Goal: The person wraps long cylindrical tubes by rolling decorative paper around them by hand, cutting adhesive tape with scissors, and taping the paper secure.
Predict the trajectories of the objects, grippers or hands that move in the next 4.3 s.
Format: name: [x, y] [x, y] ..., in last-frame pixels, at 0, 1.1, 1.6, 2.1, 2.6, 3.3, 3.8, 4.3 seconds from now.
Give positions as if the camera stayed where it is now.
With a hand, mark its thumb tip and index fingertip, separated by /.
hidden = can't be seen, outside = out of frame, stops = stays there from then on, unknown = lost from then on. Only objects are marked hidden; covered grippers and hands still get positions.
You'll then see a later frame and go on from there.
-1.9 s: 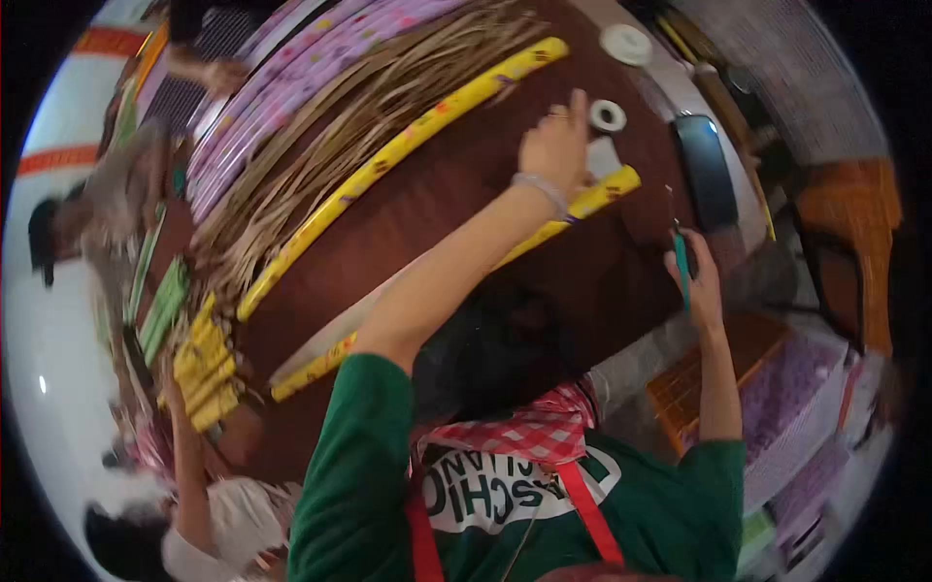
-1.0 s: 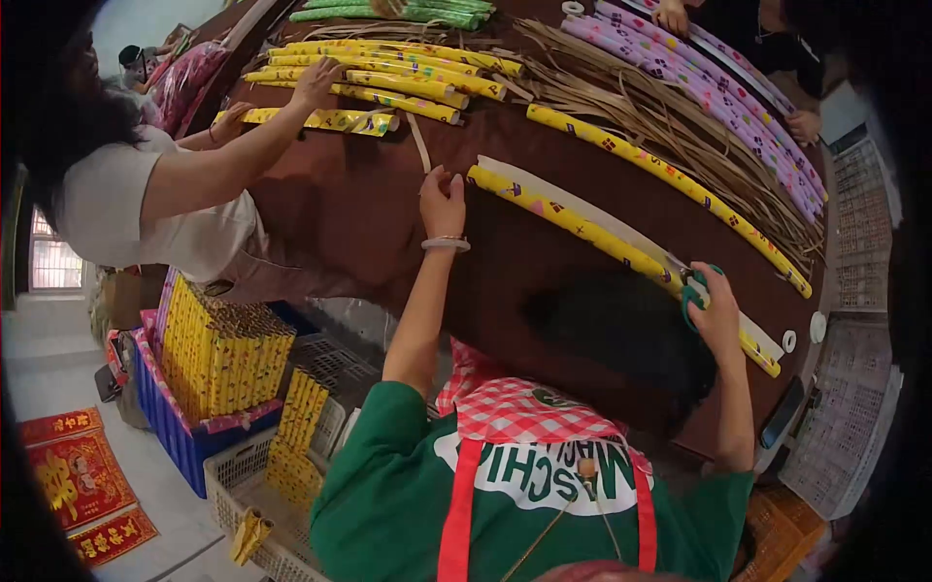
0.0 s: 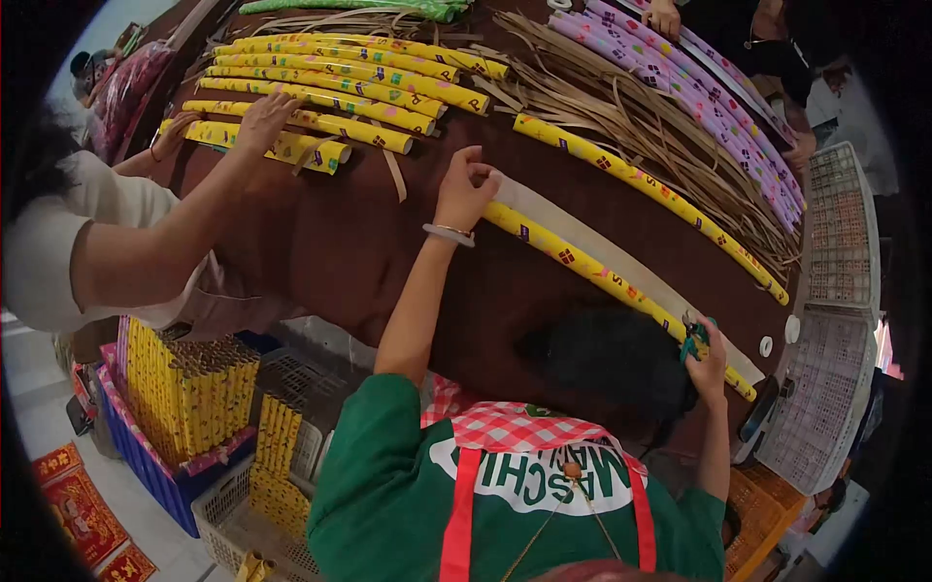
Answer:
teal-handled scissors: [695, 338] [512, 139] [505, 138] [508, 137] [506, 137] [508, 138] [480, 138] [493, 135]
right hand: [688, 347]/[698, 319] [552, 125]/[520, 124] [540, 125]/[509, 129] [544, 123]/[520, 126] [544, 122]/[515, 128] [543, 129]/[522, 131] [515, 137]/[499, 129] [525, 133]/[512, 130]

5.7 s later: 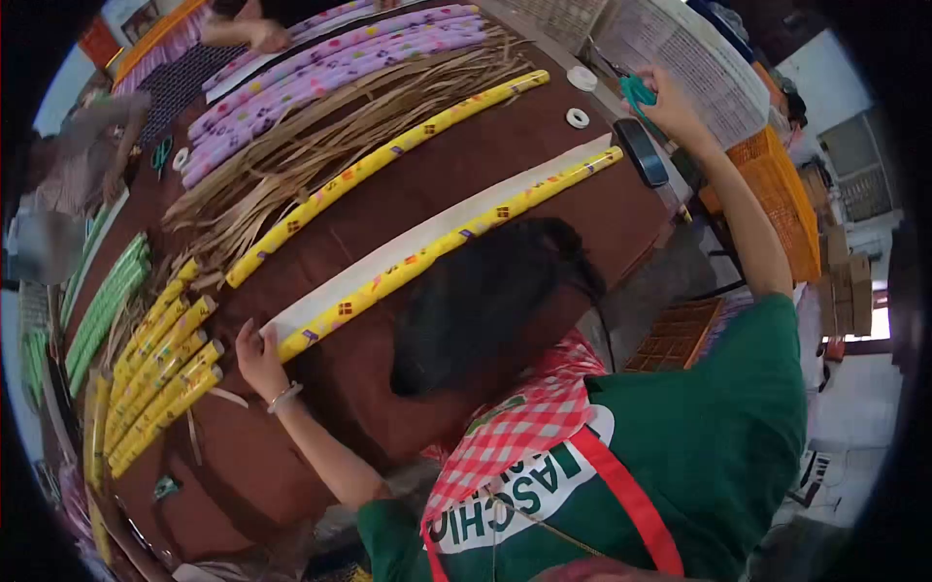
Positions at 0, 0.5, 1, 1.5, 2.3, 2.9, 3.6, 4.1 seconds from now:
teal-handled scissors: [632, 89] [578, 90] stops
tube in yellow patterned wrapping paper: [444, 243] [447, 248] [402, 262] [389, 277] [413, 267] [385, 284] [360, 305] [342, 324]
left hand: [267, 328]/[250, 321] [264, 345]/[250, 335] [270, 334]/[252, 331] [274, 337]/[256, 334] [270, 336]/[256, 338] [270, 338]/[255, 336] [269, 351]/[254, 342] [268, 352]/[254, 341]
right hand: [622, 99]/[631, 70] [579, 95]/[580, 84] [384, 238]/[365, 226] [313, 311]/[313, 302] [399, 249]/[394, 238] [317, 303]/[304, 284] [277, 330]/[271, 325] [263, 343]/[260, 339]

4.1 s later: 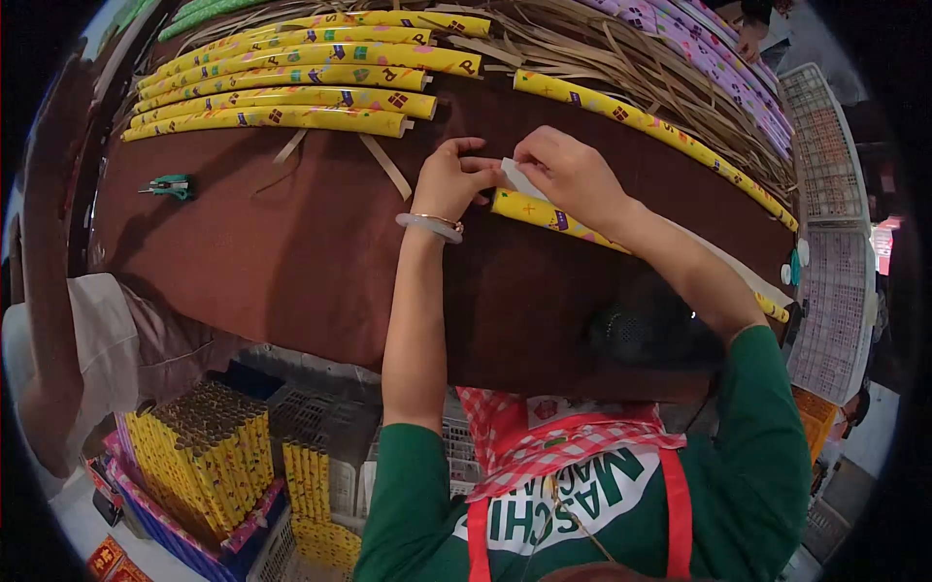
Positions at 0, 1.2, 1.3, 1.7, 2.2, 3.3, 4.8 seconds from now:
white tape backing strip: hidden hidden hidden hidden hidden [507, 166] [592, 196]
right hand: [523, 164]/[524, 158] [507, 175]/[518, 168] [508, 173]/[515, 167] [506, 172]/[517, 166] [510, 173]/[514, 164] [509, 171]/[519, 165] [624, 207]/[631, 207]

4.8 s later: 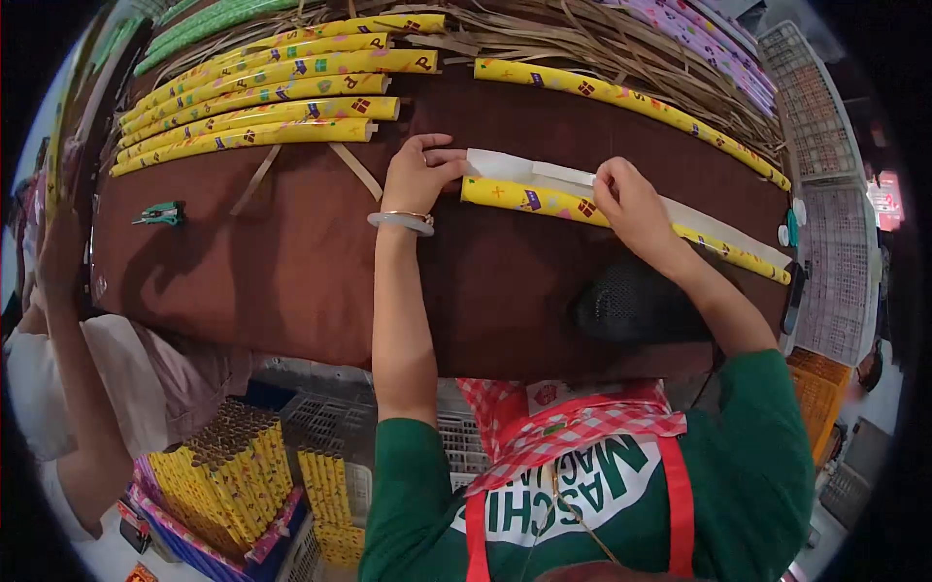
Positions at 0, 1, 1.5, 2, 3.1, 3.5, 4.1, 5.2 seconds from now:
tube in yellow patterned wrapping paper: [612, 215] [625, 216] [626, 215] [665, 227] [685, 233] [691, 235] [701, 240] [652, 230]
left hand: [466, 163]/[447, 142] [464, 156]/[452, 142] [462, 155]/[443, 137] [464, 155]/[452, 140] [618, 199]/[617, 179] [628, 187]/[623, 185] [621, 233]/[635, 207] [614, 228]/[608, 211]
right hand: [596, 181]/[604, 180] [506, 154]/[503, 157] [518, 143]/[510, 158] [716, 231]/[711, 220] [708, 249]/[710, 236] [706, 248]/[706, 236] [706, 248]/[706, 236] [584, 177]/[588, 173]

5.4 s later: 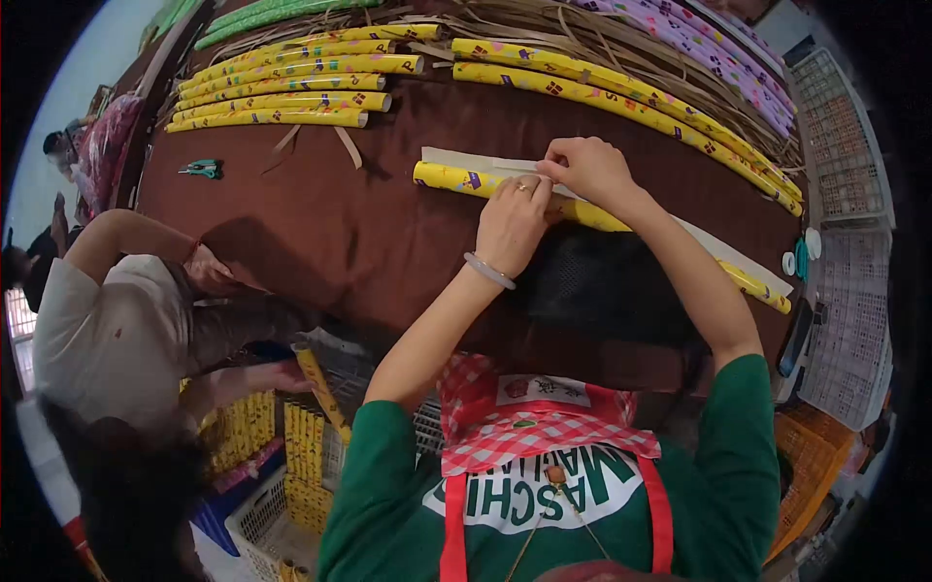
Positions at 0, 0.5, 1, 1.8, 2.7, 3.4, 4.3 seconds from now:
tube in yellow patterned wrapping paper: [601, 217] [621, 223] [641, 230] [641, 232] [617, 222] stops
white tape backing strip: [517, 164] [609, 199] [699, 243] [716, 248] hidden hidden hidden
right hand: [543, 168]/[556, 169] [659, 212]/[665, 216] [762, 270]/[765, 278] [797, 246]/[794, 235] [623, 204]/[609, 184] [651, 191]/[632, 176] [649, 208]/[635, 199]

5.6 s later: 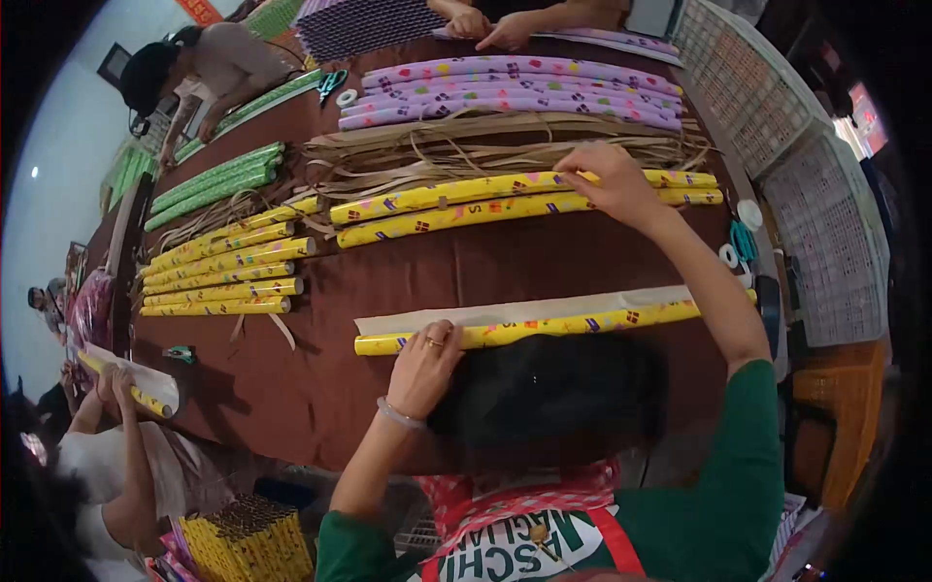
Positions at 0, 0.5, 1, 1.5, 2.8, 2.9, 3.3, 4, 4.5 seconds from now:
long brown paper strip: hidden hidden hidden [548, 391] [506, 411] [490, 424] [423, 381] [436, 333] [420, 380]
left hand: [459, 357]/[459, 327] [395, 290]/[396, 266] [356, 256]/[348, 232] [284, 530]/[205, 372] [393, 430]/[397, 423] [391, 433]/[393, 430] [345, 389]/[346, 385] [349, 337]/[357, 338] [348, 408]/[348, 397]
right hand: [567, 179]/[565, 170] [407, 175]/[407, 166] [400, 35]/[397, 49] [784, 363]/[745, 300] [687, 408]/[687, 386] [601, 414]/[587, 379] [476, 379]/[481, 382] [501, 313]/[509, 335] [512, 361]/[496, 343]

